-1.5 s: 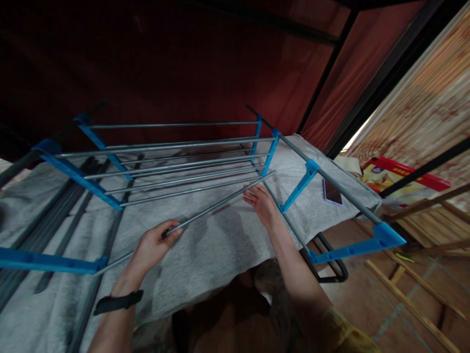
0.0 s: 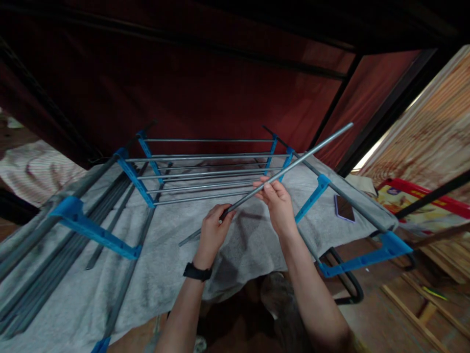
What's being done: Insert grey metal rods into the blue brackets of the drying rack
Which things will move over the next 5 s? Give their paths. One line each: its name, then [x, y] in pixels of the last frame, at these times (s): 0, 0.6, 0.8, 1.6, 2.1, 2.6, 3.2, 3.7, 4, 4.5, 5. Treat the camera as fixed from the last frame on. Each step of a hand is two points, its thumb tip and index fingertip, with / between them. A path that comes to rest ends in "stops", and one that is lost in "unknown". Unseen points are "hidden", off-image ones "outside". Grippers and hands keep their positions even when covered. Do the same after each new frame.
grey metal rod: [253, 192] [283, 161] [264, 155] [211, 198] [218, 206] [220, 206] [216, 206] [218, 205] [218, 206] [221, 209] [222, 207]
left hand: [233, 213]/[233, 208] [226, 208]/[227, 205] [220, 207]/[221, 203] [212, 206]/[211, 204] [215, 209]/[214, 201] [205, 203]/[205, 207] [194, 203]/[193, 210] [189, 204]/[189, 208] [186, 207]/[189, 207] [166, 217]/[172, 214] [167, 214]/[172, 215]
right hand: [266, 183]/[262, 180] [269, 180]/[266, 169] [262, 183]/[256, 173] [242, 201]/[229, 192] [244, 210]/[233, 202] [255, 208]/[247, 203] [276, 201]/[279, 192] [288, 197]/[293, 195] [288, 197]/[291, 195] [289, 196]/[289, 197] [285, 197]/[285, 196]

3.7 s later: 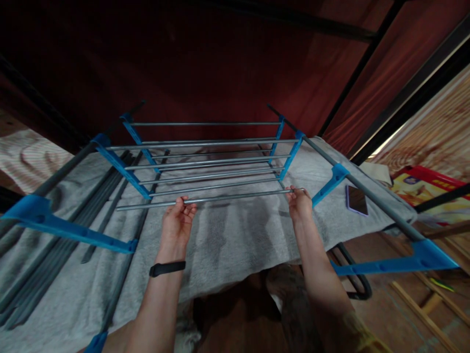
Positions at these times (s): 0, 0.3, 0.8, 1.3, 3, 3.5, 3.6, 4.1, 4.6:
grey metal rod: [216, 198] [216, 199] [220, 201] [221, 200] [227, 203] [231, 206] [230, 207] [228, 211] [225, 214]
left hand: [183, 197]/[183, 202] [180, 200]/[184, 201] [160, 210]/[166, 208] [161, 206]/[166, 209] unknown
right hand: [295, 189]/[301, 186] [295, 188]/[298, 187] [296, 188]/[296, 189] [292, 188]/[291, 187] [290, 188]/[291, 190] [288, 189]/[287, 189] [287, 189]/[286, 190] [280, 194]/[281, 193] [276, 197]/[277, 196]

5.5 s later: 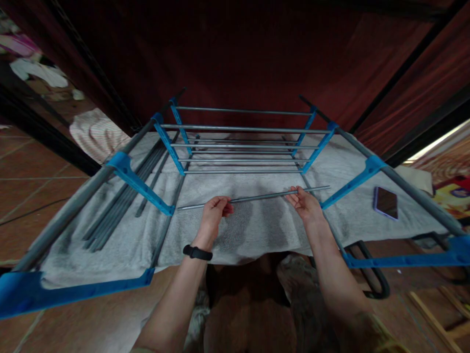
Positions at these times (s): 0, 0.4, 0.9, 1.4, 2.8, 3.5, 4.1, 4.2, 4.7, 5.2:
grey metal rod: [253, 197] [252, 198] [248, 200] [248, 201] [238, 202] stops
left hand: [228, 201]/[230, 200] [231, 208]/[235, 199] [222, 210]/[232, 205] [223, 209]/[231, 207] [223, 209]/[226, 206] [225, 208]/[226, 206] [224, 210]/[224, 206] [224, 210]/[224, 207] [228, 208]/[229, 206] [225, 209]/[224, 206]

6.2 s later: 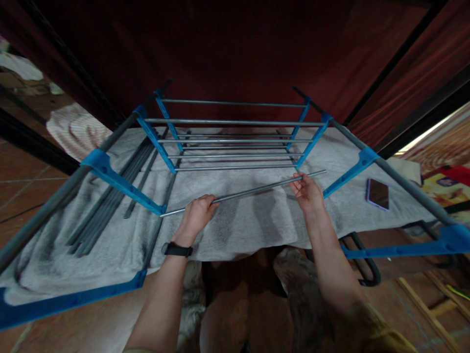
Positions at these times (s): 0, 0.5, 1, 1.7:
grey metal rod: [243, 192] [249, 189] [256, 185] [243, 185]
left hand: [216, 204]/[217, 203] [219, 203]/[219, 201] [211, 201]/[212, 200] [195, 197]/[191, 198]
right hand: [303, 176]/[303, 175] [303, 168]/[303, 169] [318, 161]/[318, 161] [301, 169]/[303, 171]

